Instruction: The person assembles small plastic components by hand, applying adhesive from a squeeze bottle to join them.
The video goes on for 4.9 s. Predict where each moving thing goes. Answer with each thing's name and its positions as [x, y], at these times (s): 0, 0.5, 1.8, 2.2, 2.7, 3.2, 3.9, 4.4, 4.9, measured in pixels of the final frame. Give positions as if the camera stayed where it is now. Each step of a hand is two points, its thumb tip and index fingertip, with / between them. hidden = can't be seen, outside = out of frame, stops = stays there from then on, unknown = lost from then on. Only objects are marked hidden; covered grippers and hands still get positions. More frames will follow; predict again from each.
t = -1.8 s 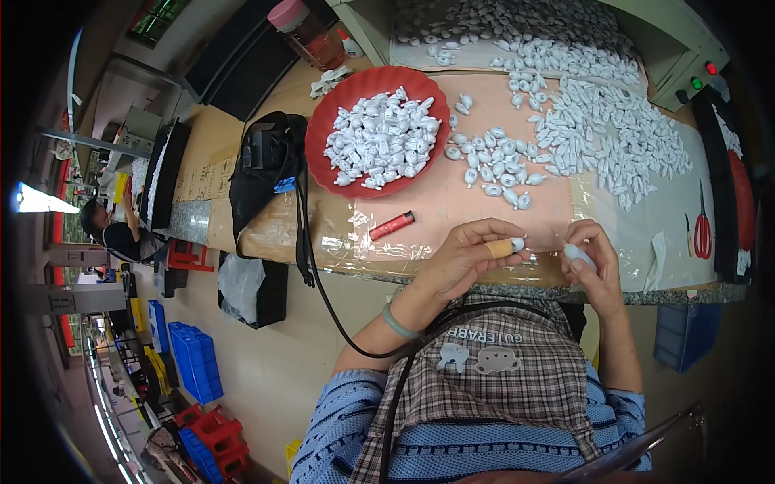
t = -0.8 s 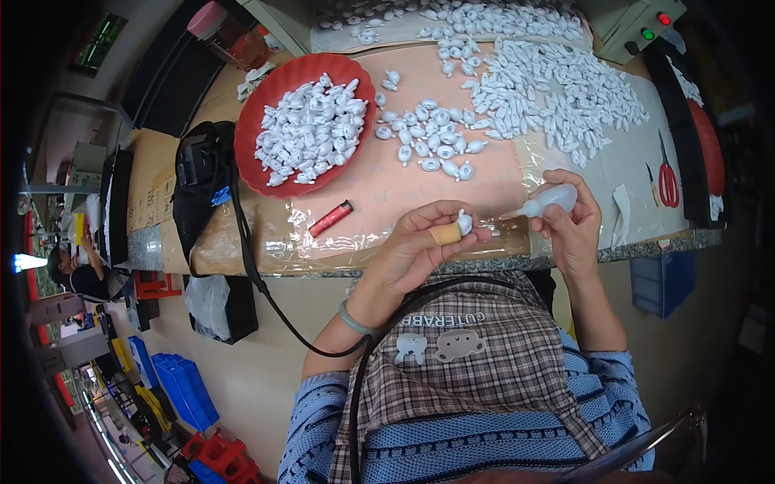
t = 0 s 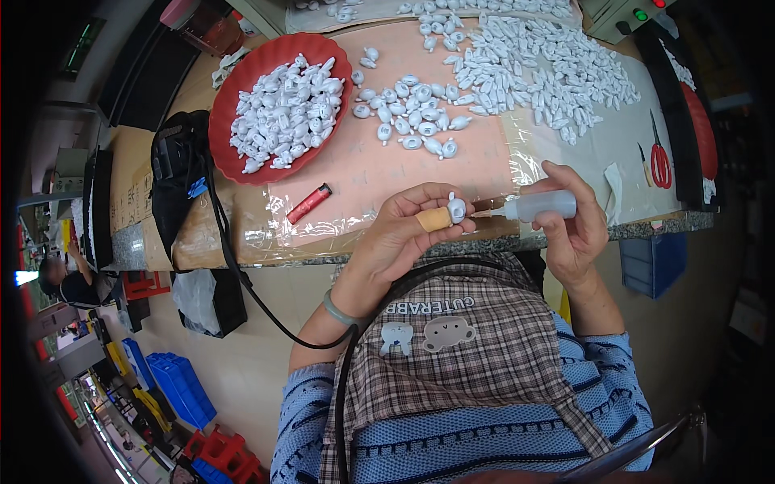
translucent glue squeeze bottle: [540, 207] [537, 206] [527, 220] [527, 216] [539, 162] [512, 104] [509, 118] [511, 116] [525, 188]
rounded white plastic part: [457, 209] [459, 212] [451, 204] [454, 202] [443, 199] [443, 197] [444, 198] [445, 199] [454, 201]
slender white plastic part: hidden hidden hidden hidden hidden hidden [483, 112] [481, 110] [484, 193]
left hand: [443, 209]/[458, 193] [447, 213]/[460, 194] [445, 206]/[446, 194] [449, 205]/[451, 191] [437, 203]/[438, 192] [437, 200]/[440, 189] [439, 203]/[439, 191] [438, 203]/[439, 190] [449, 207]/[456, 187]
right hand: [541, 213]/[547, 159] [531, 213]/[540, 168] [514, 236]/[540, 192] [516, 225]/[537, 185] [524, 172]/[530, 150] [498, 108]/[496, 91] [506, 124]/[510, 109] [500, 121]/[507, 107] [491, 198]/[490, 186]

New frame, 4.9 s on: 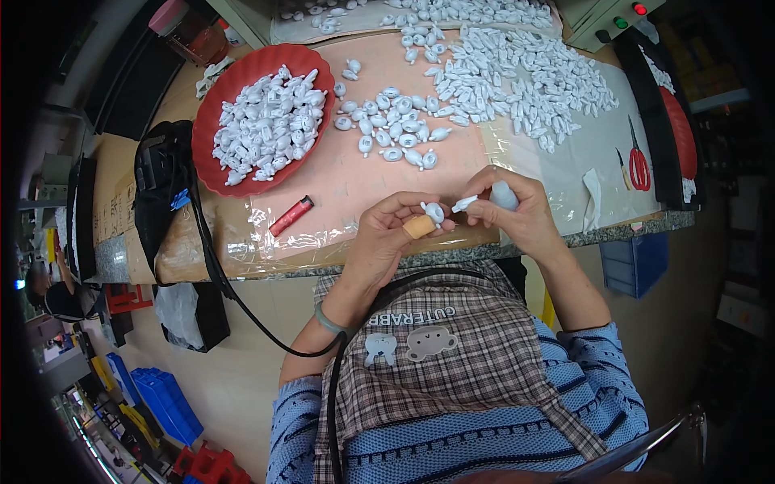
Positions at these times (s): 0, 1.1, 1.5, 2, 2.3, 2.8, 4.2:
translucent glue squeeze bottle: [504, 197] [498, 224] [496, 229] [492, 244] [491, 243] [496, 235] [494, 252]
rounded white plastic part: [434, 212] [443, 224] [443, 225] [443, 229] [444, 230] [443, 225] [445, 237]
slender white plastic part: [464, 203] [461, 223] [460, 226] [458, 232] [459, 233] [460, 228] [459, 239]
left hand: [429, 218]/[436, 198] [442, 234]/[445, 209] [441, 236]/[446, 211] [439, 237]/[447, 216] [439, 238]/[446, 218] [442, 235]/[447, 211] [437, 240]/[450, 218]
right hand: [471, 208]/[469, 196] [464, 228]/[465, 219] [462, 231]/[466, 221] [460, 235]/[466, 223] [458, 238]/[465, 224] [463, 232]/[467, 223] [469, 245]/[467, 232]

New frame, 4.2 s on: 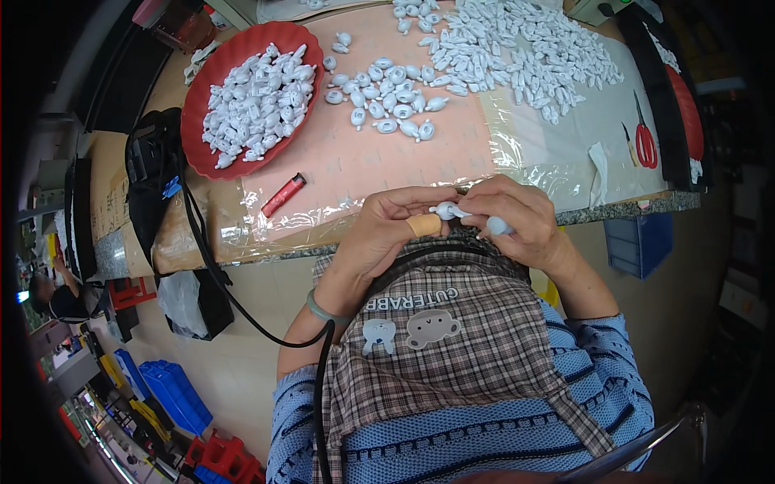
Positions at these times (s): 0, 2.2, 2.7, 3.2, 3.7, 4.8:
translucent glue squeeze bottle: [498, 226] hidden [505, 197] [511, 191] [518, 190] [506, 207]
rounded white plastic part: [444, 211] [444, 204] [447, 203] [432, 195] [380, 158] [452, 211]
slender white plastic part: [460, 213] [457, 203] [462, 196] [436, 181] [386, 140] [465, 205]
left hand: [436, 214]/[450, 191] [443, 214]/[449, 190] [438, 205]/[453, 195] [415, 189]/[444, 175] [350, 156]/[381, 134] [436, 196]/[458, 196]

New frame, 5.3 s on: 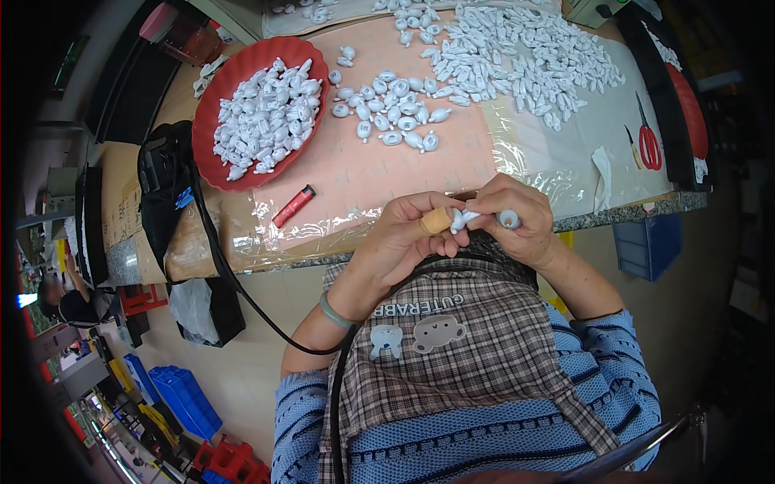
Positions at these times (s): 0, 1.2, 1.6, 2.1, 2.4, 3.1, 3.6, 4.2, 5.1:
translucent glue squeeze bottle: hidden [505, 207] [500, 214] [495, 214] [506, 201] [526, 180] [525, 192] [522, 195] [512, 208]
rounded white plastic part: [457, 221] [394, 180] hidden hidden hidden hidden hidden hidden hidden
slender white plastic part: [470, 217] [405, 168] hidden hidden hidden hidden hidden hidden hidden
rounded white plastic part: [363, 129] [363, 129] [363, 129] [358, 131] [403, 175] [437, 203] [439, 206] [441, 209] [436, 205]
left hand: [441, 208]/[462, 209] [379, 181]/[387, 164] [298, 124]/[283, 106] [366, 138]/[356, 120] [405, 182]/[407, 154] [424, 205]/[440, 182] [425, 209]/[442, 189] [427, 210]/[445, 194] [429, 211]/[437, 194]

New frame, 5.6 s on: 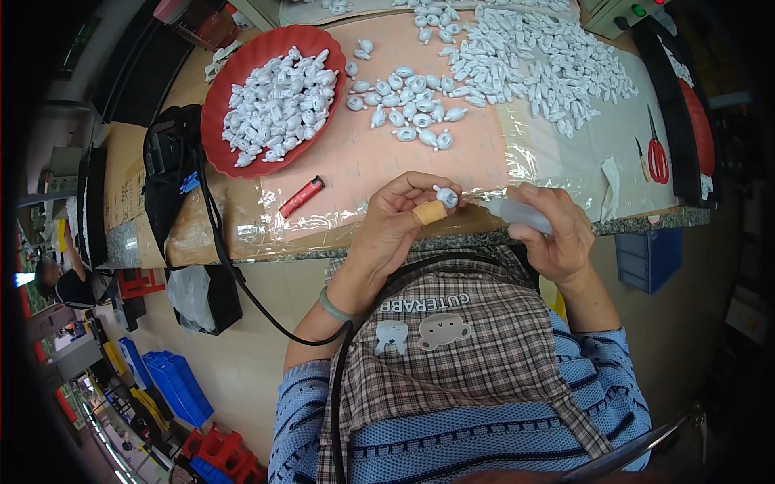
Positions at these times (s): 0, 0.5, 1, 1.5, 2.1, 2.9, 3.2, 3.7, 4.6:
translucent glue squeeze bottle: [519, 213] [521, 213] [521, 214] [538, 196] [563, 144] [551, 125] [547, 144] [535, 167] [519, 201]
slender white plastic part: hidden hidden hidden hidden hidden [523, 121] [517, 142] [500, 171] [473, 201]
right hand: [504, 231]/[529, 185] [507, 229]/[532, 185] [508, 226]/[528, 180] [525, 201]/[540, 171] [547, 143]/[555, 132] [532, 125]/[533, 117] [522, 145]/[520, 142] [508, 174]/[503, 167] [486, 207]/[483, 193]

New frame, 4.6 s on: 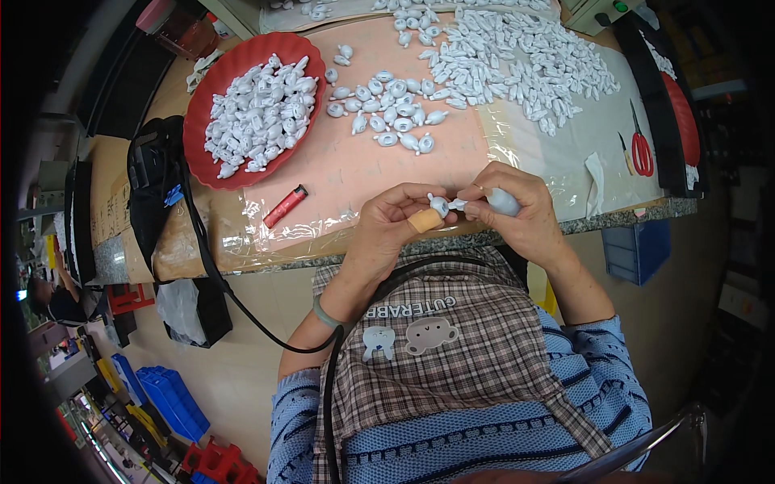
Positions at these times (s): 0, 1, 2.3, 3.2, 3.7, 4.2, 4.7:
translucent glue squeeze bottle: [503, 202] [488, 217] [483, 221] [483, 220] [483, 219] [483, 212] [509, 191]
rounded white plastic part: [438, 206] [440, 212] [436, 223] [436, 222] [436, 221] [434, 213] [432, 206]
slender white plastic part: [457, 204] [452, 212] [450, 218] [450, 218] [449, 217] [448, 210] [437, 195]
left hand: [437, 212]/[443, 190] [443, 223]/[442, 198] [440, 234]/[438, 211] unknown
right hand: [470, 209]/[466, 196] [460, 217]/[458, 205] [452, 224]/[462, 217] [451, 225]/[464, 218] [450, 226]/[459, 216] [451, 218]/[467, 211] [474, 198]/[475, 182]

